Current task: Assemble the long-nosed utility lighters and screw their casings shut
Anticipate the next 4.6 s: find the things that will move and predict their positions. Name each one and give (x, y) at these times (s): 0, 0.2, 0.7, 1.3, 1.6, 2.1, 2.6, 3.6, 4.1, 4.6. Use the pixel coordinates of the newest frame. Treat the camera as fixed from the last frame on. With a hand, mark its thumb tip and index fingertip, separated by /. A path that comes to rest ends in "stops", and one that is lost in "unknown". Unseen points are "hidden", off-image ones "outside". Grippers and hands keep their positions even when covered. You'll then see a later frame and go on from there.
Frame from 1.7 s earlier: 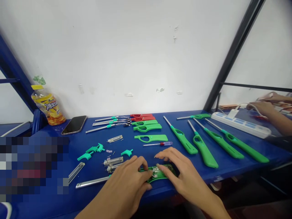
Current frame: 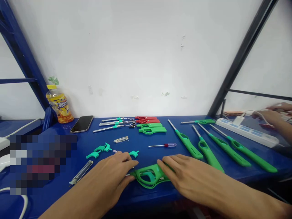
green long-nosed utility lighter: (147, 179) (146, 180) (149, 177) (149, 178) (150, 178) (152, 178) (153, 177) (159, 166) (163, 166) (168, 167)
left hand: (130, 174)/(139, 165) (133, 178)/(137, 179) (130, 172)/(135, 177) (129, 174)/(136, 178) (130, 171)/(135, 180) (130, 172)/(132, 182) (132, 169)/(138, 176) (136, 157)/(143, 159) (134, 155)/(149, 152) (135, 150)/(151, 150)
right hand: (169, 173)/(158, 164) (167, 177)/(160, 172) (169, 172)/(159, 168) (169, 176)/(162, 179) (170, 176)/(162, 178) (166, 185)/(161, 174) (165, 179)/(159, 174) (171, 175)/(163, 158) (172, 175)/(169, 159) unknown

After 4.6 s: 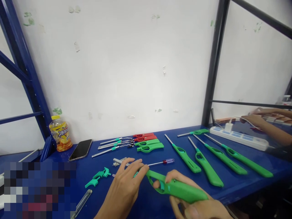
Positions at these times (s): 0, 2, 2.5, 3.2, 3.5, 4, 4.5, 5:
green long-nosed utility lighter: (165, 185) (160, 193) (142, 185) (148, 174) (150, 178) (155, 185) (158, 196) (153, 199)
left hand: (134, 171)/(149, 169) (157, 190)/(166, 177) (128, 166)/(136, 154) (138, 174)/(143, 166) (141, 176)/(144, 173) (153, 198)/(150, 178) (144, 194)/(151, 197) (128, 178)/(134, 181)

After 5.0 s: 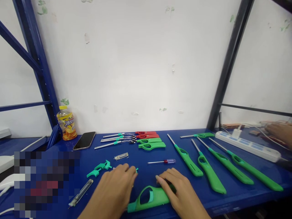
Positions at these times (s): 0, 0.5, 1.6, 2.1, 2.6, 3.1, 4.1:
green long-nosed utility lighter: (153, 197) (150, 189) (150, 189) (150, 189) (150, 189) (150, 189) (159, 187)
small screwdriver with red and purple handle: (164, 162) (157, 163) (176, 151) (167, 154) (166, 154) (167, 153) (166, 159)
left hand: (128, 173)/(133, 177) (113, 169)/(114, 175) (133, 167)/(136, 172) (146, 171)/(154, 170) (142, 169)/(155, 168) (146, 170)/(155, 169) (156, 178)/(162, 171)
right hand: (157, 177)/(156, 185) (160, 167)/(154, 169) (182, 136)/(180, 135) (171, 143)/(169, 144) (171, 141)/(169, 143) (172, 140)/(171, 143) (170, 146)/(160, 135)

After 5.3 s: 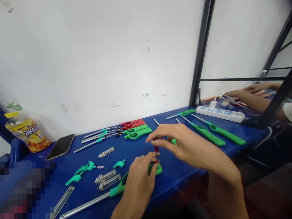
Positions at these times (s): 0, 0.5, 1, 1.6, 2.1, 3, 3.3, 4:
green long-nosed utility lighter: (137, 176) (130, 184) stops
small screwdriver with red and purple handle: (156, 151) (146, 155) (138, 155) (141, 155) stops
left hand: (154, 163)/(160, 159) (143, 178)/(149, 169) stops
right hand: (153, 140)/(146, 144) (137, 148)/(136, 151) (135, 141)/(129, 146) (135, 147)/(137, 148) (137, 143)/(135, 145) (137, 143)/(134, 144) (136, 143)/(133, 148) (138, 142)/(132, 145)

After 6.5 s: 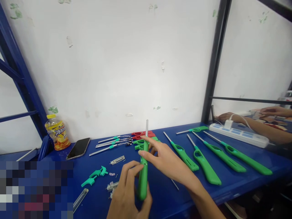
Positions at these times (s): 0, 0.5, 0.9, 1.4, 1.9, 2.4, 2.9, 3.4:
green long-nosed utility lighter: (144, 170) (138, 173) (137, 174) (137, 175) (138, 175) (143, 171) (211, 151) (214, 158)
left hand: (142, 182)/(144, 169) (142, 185)/(137, 155) (143, 187)/(137, 157) (141, 190)/(142, 162) (141, 186)/(144, 162) (146, 178)/(139, 156) (147, 177)/(148, 169) (151, 187)/(158, 185)
right hand: (139, 151)/(139, 137) (138, 157)/(135, 141) (137, 160)/(139, 140) (141, 161)/(137, 145) (142, 164)/(138, 146) (144, 154)/(138, 142) (205, 140)/(207, 131) (197, 139)/(198, 138)

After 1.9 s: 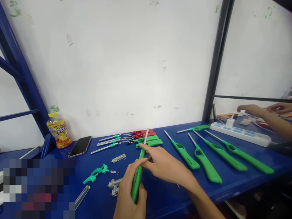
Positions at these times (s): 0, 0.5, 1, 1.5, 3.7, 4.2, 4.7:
green long-nosed utility lighter: (138, 173) (144, 168) (211, 150) (215, 157) (207, 156) stops
small screwdriver with red and purple handle: (178, 186) (178, 186) (178, 186) (178, 186) (178, 186) (178, 186) (157, 157)
green lighter casing half: (152, 142) (152, 142) (152, 142) (152, 142) (152, 142) (146, 190) (156, 178)
green lighter casing half: (151, 138) (151, 138) (151, 138) (151, 138) (158, 150) stops
left hand: (141, 184)/(144, 161) (146, 176)/(140, 154) (148, 175)/(148, 167) (151, 184)/(158, 183) (111, 150)/(115, 149) unknown
right hand: (142, 162)/(138, 144) (144, 152)/(139, 140) (206, 138)/(208, 130) (198, 138)/(199, 137) (165, 152)/(164, 147) (162, 167)/(160, 168) (167, 166)/(164, 170)

